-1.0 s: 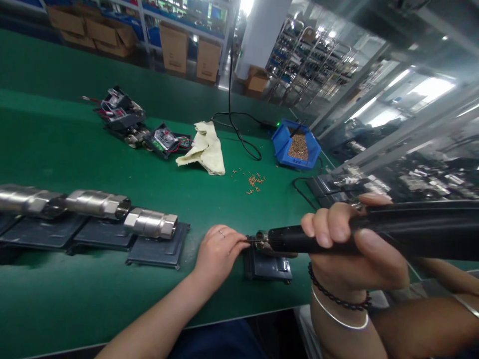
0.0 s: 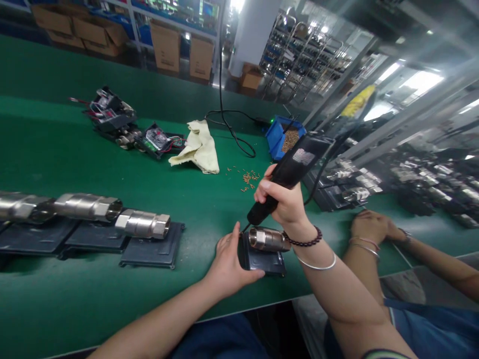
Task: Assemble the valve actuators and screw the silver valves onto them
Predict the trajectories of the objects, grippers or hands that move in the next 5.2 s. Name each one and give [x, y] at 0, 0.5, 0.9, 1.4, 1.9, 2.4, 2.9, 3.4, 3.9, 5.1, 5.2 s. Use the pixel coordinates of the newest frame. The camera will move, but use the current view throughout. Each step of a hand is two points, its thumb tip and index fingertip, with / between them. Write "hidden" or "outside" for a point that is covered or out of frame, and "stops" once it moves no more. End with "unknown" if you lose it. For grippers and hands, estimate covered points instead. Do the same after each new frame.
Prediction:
black electric screwdriver: [288, 175] [284, 181] [281, 143] [284, 145] outside hidden outside [381, 202] [337, 182] [365, 167] [416, 182]
silver valve on dark actuator: [264, 251] [262, 249] [264, 253] [263, 255] [271, 251] [271, 251] [261, 247] [254, 249] [257, 249] [265, 252] [271, 252]
left hand: [260, 274]/[239, 222] [254, 272]/[239, 224] [251, 277]/[240, 229] [249, 274]/[238, 231] [264, 257]/[265, 252] [270, 277]/[262, 282] [245, 265]/[242, 234] [241, 263]/[244, 233] [241, 264]/[247, 235] [252, 282]/[247, 231] [246, 244]/[244, 223]
right hand: [259, 184]/[266, 176] [262, 191]/[262, 179] [264, 141]/[270, 131] [270, 138]/[278, 130] outside outside [408, 233]/[431, 216] [338, 205]/[342, 194] [311, 196]/[314, 194] [344, 156]/[349, 151] [386, 171]/[390, 161]

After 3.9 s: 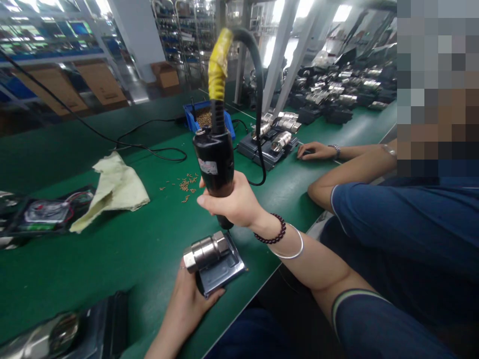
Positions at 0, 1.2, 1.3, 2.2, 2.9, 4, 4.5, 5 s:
black electric screwdriver: [216, 168] [230, 139] [247, 141] [316, 278] [303, 327] [204, 274] [230, 267] [295, 216]
silver valve on dark actuator: [214, 262] [224, 259] [213, 267] [213, 267] [213, 267] hidden [232, 268] [237, 204]
silver valve on dark actuator: [71, 334] [71, 334] [71, 334] [71, 334] [71, 334] [71, 334] [71, 334] [75, 347]
left hand: [213, 283]/[203, 252] [229, 295]/[206, 244] [195, 269]/[191, 244] [171, 253]/[181, 245] [193, 306]/[199, 303] unknown
right hand: [195, 200]/[204, 192] [206, 139]/[214, 128] [219, 145]/[227, 128] [307, 283]/[319, 223] unknown

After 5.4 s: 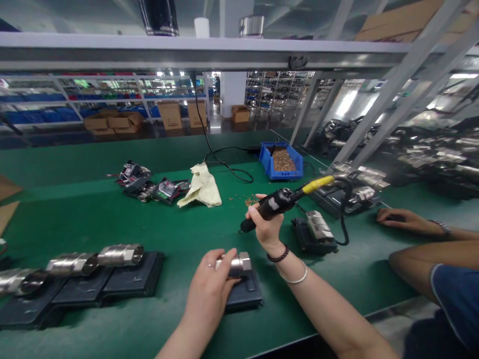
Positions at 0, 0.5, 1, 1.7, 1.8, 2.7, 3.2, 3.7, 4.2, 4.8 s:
black electric screwdriver: [269, 208] [351, 236] [359, 259] [384, 279] [384, 279] [297, 200] [282, 187] [299, 193] [279, 246] [274, 240]
silver valve on dark actuator: [238, 279] [251, 285] [251, 285] [253, 283] [253, 284] [254, 285] [254, 287] [251, 290] stops
left hand: [227, 269]/[233, 251] [238, 259]/[239, 248] [238, 266]/[246, 264] [238, 291]/[232, 273] [239, 303]/[230, 271] [251, 315]/[245, 269] [250, 325]/[244, 268] [221, 277]/[225, 253] [226, 275]/[225, 261] [230, 286]/[224, 251]
right hand: [251, 206]/[257, 197] [350, 224]/[360, 204] [383, 260]/[380, 226] [374, 298]/[367, 254] [345, 292]/[338, 255] unknown

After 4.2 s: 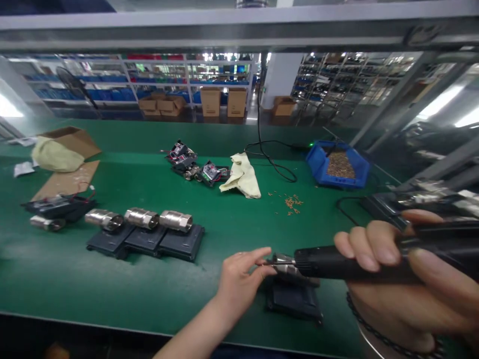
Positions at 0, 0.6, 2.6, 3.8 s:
black electric screwdriver: [393, 257] [400, 249] [292, 202] outside
left hand: [270, 265]/[272, 252] [277, 277]/[279, 243] [273, 289]/[263, 253] [271, 268]/[276, 260]
right hand: [422, 251]/[419, 220] [414, 262]/[405, 218] [270, 219]/[266, 207] outside

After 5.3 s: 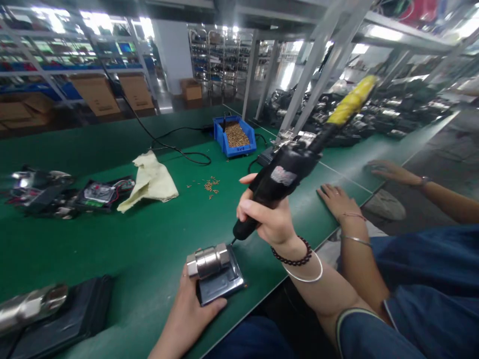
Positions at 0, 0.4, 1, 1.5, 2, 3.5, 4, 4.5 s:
black electric screwdriver: [273, 184] [252, 189] [286, 161] [240, 161] [297, 163] [223, 269] [246, 264] [299, 242]
silver valve on dark actuator: [216, 272] [215, 275] [221, 276] [226, 273] [219, 274] hidden hidden [311, 235]
left hand: [218, 294]/[206, 260] [218, 294]/[206, 264] [217, 299]/[202, 261] [220, 302]/[211, 262] [196, 281]/[194, 257] unknown
right hand: [238, 203]/[241, 184] [221, 214]/[226, 202] [255, 173]/[256, 159] [224, 161]/[231, 156] [265, 167]/[272, 150] [167, 337]/[169, 302] outside/[177, 286] [256, 269]/[244, 235]

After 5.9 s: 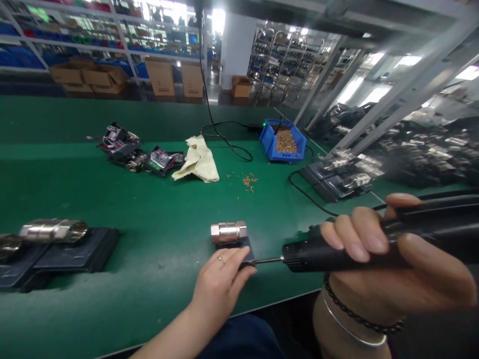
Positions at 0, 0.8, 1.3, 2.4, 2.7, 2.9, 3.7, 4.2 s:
black electric screwdriver: [389, 239] [362, 231] [322, 220] [318, 186] [295, 224] [281, 223] [245, 209] [224, 165]
left hand: [251, 267]/[251, 255] [229, 265]/[222, 232] [229, 266]/[222, 232] [205, 240]/[206, 229] [210, 242]/[214, 242] [204, 242]/[210, 249] [200, 241]/[204, 248] [233, 267]/[207, 230]
right hand: [403, 233]/[396, 201] [294, 240]/[299, 216] [261, 240]/[269, 223] [305, 175]/[319, 156] [335, 215]/[328, 178] [306, 224]/[308, 181] [241, 221]/[242, 182] [200, 181]/[203, 166]

